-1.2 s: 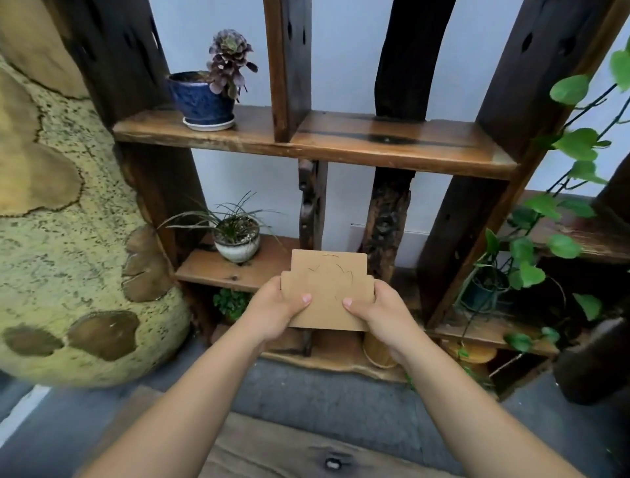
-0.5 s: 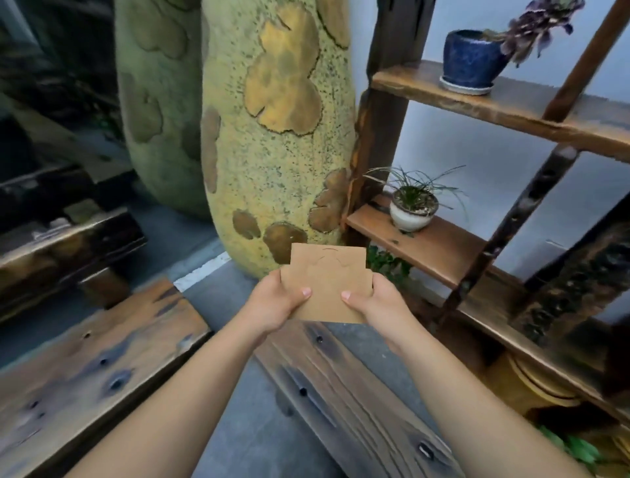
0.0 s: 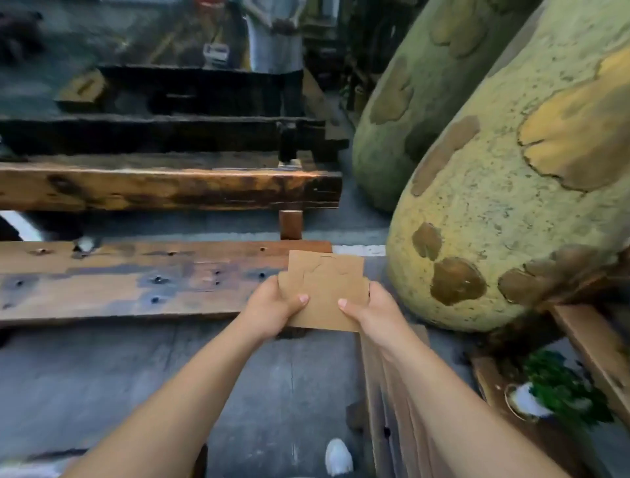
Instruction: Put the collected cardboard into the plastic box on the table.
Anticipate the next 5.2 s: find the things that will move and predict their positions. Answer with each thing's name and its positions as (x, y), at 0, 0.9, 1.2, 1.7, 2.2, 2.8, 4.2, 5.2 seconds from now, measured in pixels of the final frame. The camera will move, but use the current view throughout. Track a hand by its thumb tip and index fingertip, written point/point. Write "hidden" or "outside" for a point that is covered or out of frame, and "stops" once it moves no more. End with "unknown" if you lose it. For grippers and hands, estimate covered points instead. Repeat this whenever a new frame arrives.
stack of brown cardboard pieces: (324, 291) outside outside outside outside outside outside outside
left hand: (307, 296)/(305, 282) outside outside outside outside outside outside outside
right hand: (339, 302)/(347, 286) outside/(62, 473) outside outside outside outside outside outside

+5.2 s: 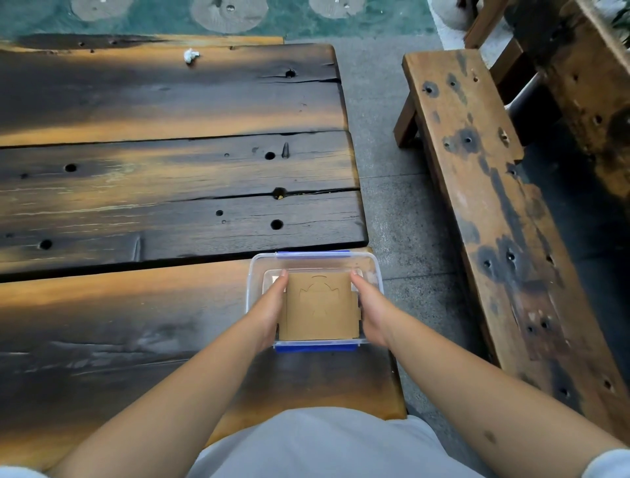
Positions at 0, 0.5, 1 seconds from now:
left hand: (286, 270)/(302, 287) (296, 281)/(301, 293) (300, 292)/(283, 292)
right hand: (347, 270)/(334, 285) (333, 274)/(326, 291) (330, 276)/(328, 294)

